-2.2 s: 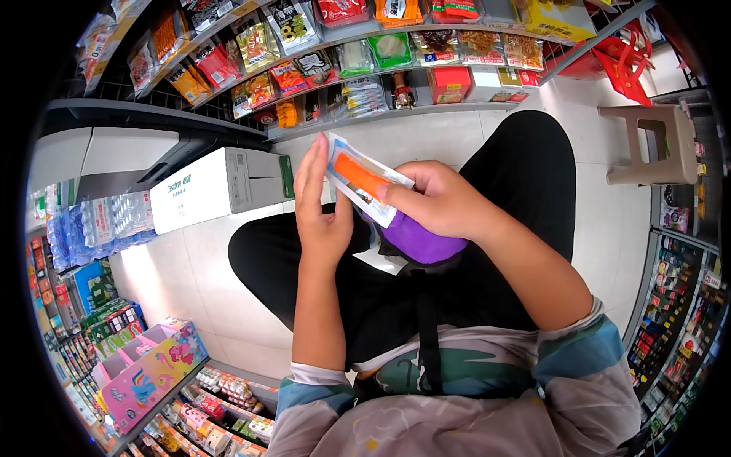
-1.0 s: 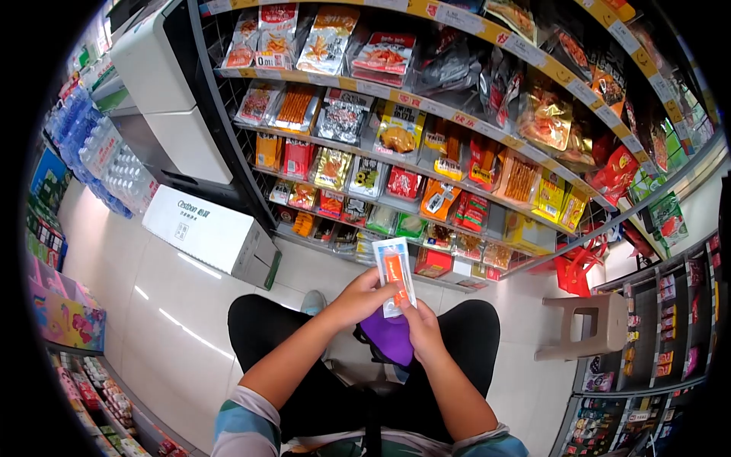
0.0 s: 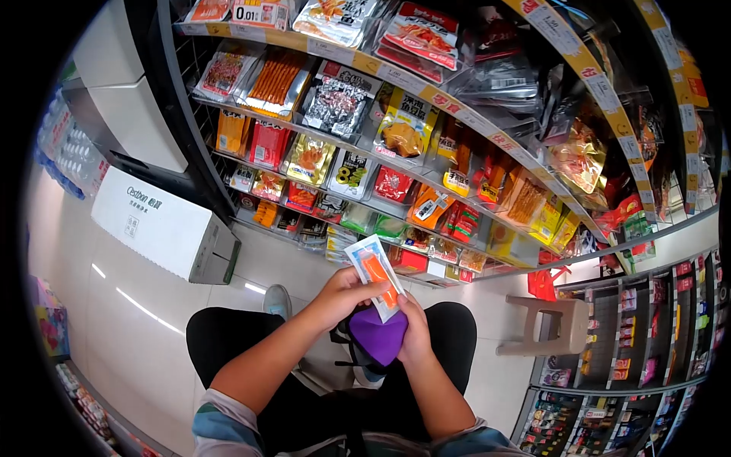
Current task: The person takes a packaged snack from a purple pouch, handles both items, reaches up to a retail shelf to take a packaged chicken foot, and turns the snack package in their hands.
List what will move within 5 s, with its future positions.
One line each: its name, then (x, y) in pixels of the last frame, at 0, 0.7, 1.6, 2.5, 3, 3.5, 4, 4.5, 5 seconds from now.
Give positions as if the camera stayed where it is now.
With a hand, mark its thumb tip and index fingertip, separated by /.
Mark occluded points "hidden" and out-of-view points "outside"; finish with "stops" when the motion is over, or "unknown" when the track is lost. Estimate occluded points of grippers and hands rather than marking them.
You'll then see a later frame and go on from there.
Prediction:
orange snack in white-edged packet: (377, 275) (387, 283) (390, 293) (384, 289) (385, 290) (391, 285) (393, 292) (473, 259) hidden
purple fabric pouch with black trim: (378, 334) (386, 335) (389, 340) (385, 338) (385, 339) (388, 336) (390, 346) (480, 390) hidden
left hand: (385, 283)/(389, 282) (383, 274)/(389, 282) (383, 274)/(384, 289) (372, 269)/(383, 278) (373, 269)/(377, 283) (389, 277)/(393, 288) (396, 288)/(403, 292) (378, 266)/(384, 300) (407, 289)/(400, 311)
right hand: (402, 296)/(385, 289) (406, 299)/(395, 298) (408, 306)/(395, 302) (408, 303)/(390, 297) (408, 304)/(390, 298) (405, 302)/(395, 298) (409, 312)/(397, 307) (514, 336)/(489, 322) unknown

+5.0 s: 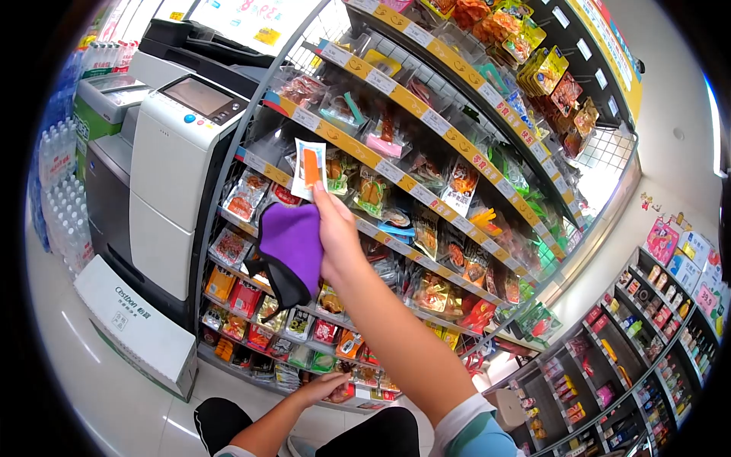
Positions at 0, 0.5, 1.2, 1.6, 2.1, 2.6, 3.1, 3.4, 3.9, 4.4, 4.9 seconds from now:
orange snack in white-edged packet: (311, 170) (300, 153) (304, 159) stops
purple fabric pouch with black trim: (290, 248) (265, 210) (293, 325) (317, 377) (345, 423) (332, 422) (365, 429) (371, 436) (383, 444) (382, 455) outside
left hand: (347, 374)/(345, 388) (348, 378)/(350, 381) (330, 358)/(342, 375) (323, 389)/(340, 404) (297, 407)/(305, 412) (304, 414)/(305, 413) (321, 418)/(319, 409) (313, 421)/(311, 413) (296, 415)/(293, 403) (305, 419)/(304, 409) (307, 420)/(307, 410)
right hand: (322, 184)/(305, 188) (295, 156)/(283, 161) (300, 266)/(298, 291) (366, 417)/(362, 417) (340, 412)/(331, 415) (338, 422)/(327, 427) (356, 431)/(344, 437) (369, 436)/(356, 443) (377, 444)/(365, 451) (365, 450)/(354, 456) (363, 454)/outside

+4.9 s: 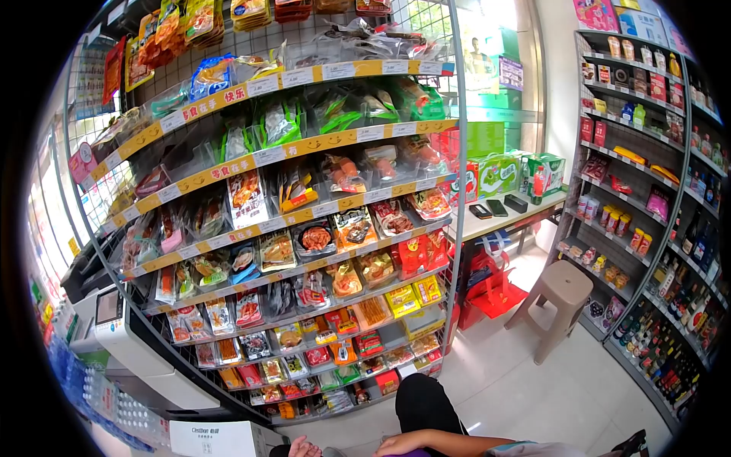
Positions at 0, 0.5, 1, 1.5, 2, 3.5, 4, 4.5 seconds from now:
purple fabric pouch with black trim: (409, 454) (407, 454) (394, 452) (429, 335) (442, 185) hidden hidden hidden
right hand: (379, 453)/outside outside (376, 438)/(376, 442) (402, 307)/(401, 300) (417, 132)/(429, 125) unknown

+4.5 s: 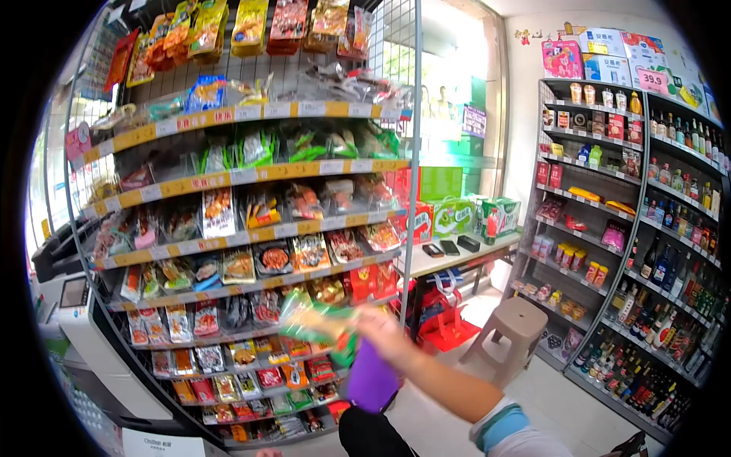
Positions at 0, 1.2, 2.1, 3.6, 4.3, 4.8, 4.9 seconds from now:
chicken foot in green-edged packet: hidden outside outside (298, 455) (313, 437) stops

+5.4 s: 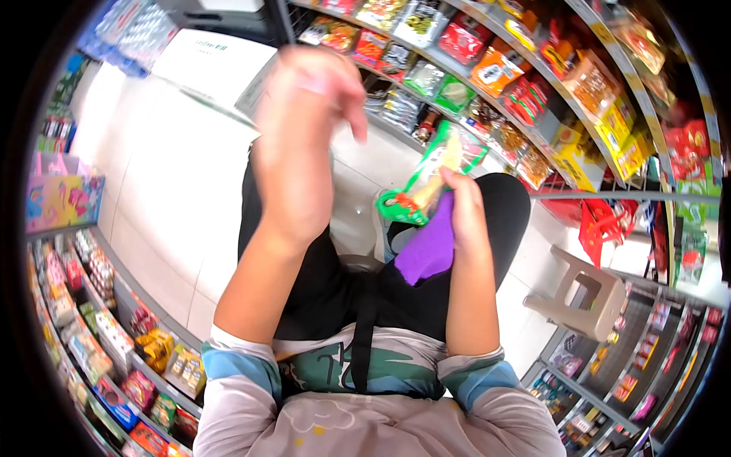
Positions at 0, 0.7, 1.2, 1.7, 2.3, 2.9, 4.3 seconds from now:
purple fabric pouch with black trim: (427, 248) (425, 252) (421, 250) (419, 251) (420, 261) (415, 251) (415, 253)
chicken foot in green-edged packet: (437, 175) (421, 159) (422, 157) (419, 161) (391, 182) stops
left hand: (323, 91)/(346, 100) (400, 179)/(409, 191) (399, 184)/(411, 190) (401, 188)/(412, 190) (392, 173)/(397, 162) (394, 183)/(400, 170) (388, 158)/(395, 141)
right hand: (446, 169)/(435, 177) (423, 179)/(410, 176) (419, 186)/(410, 181) (419, 187)/(411, 181) (398, 205)/(389, 204) (396, 193)/(397, 197) (392, 192)/(392, 189)

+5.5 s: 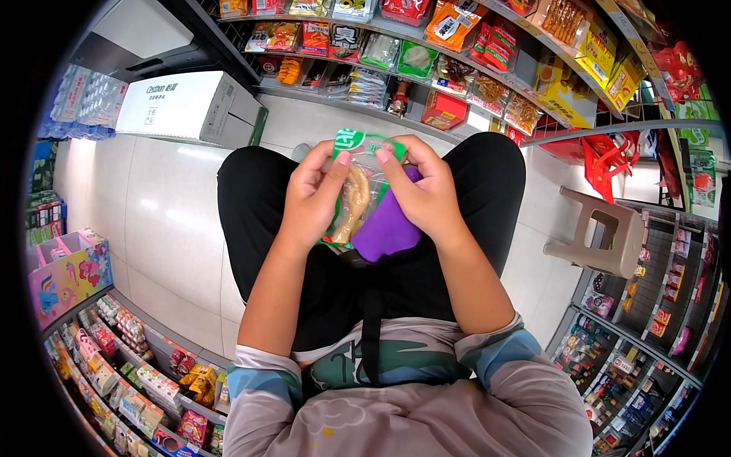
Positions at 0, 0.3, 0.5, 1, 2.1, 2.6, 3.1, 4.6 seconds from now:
purple fabric pouch with black trim: (387, 226) (390, 232) (391, 244) (388, 237) (384, 250) (368, 231) (327, 224) (300, 257)
chicken foot in green-edged packet: (358, 190) (355, 186) (350, 180) (366, 170) (370, 180) (357, 156) (316, 154) (272, 154)
left hand: (347, 154)/(358, 147) (342, 151)/(351, 144) (332, 146)/(340, 139) (360, 164)/(361, 153) (361, 170)/(369, 157) (353, 183)/(362, 190) (308, 185)/(318, 190) (251, 192)/(280, 203)
right hand: (381, 157)/(383, 152) (369, 166)/(377, 162) (359, 182)/(373, 181) (374, 168)/(373, 161) (378, 172)/(379, 164) (369, 146)/(361, 139) (323, 167)/(314, 154) (281, 187)/(272, 175)

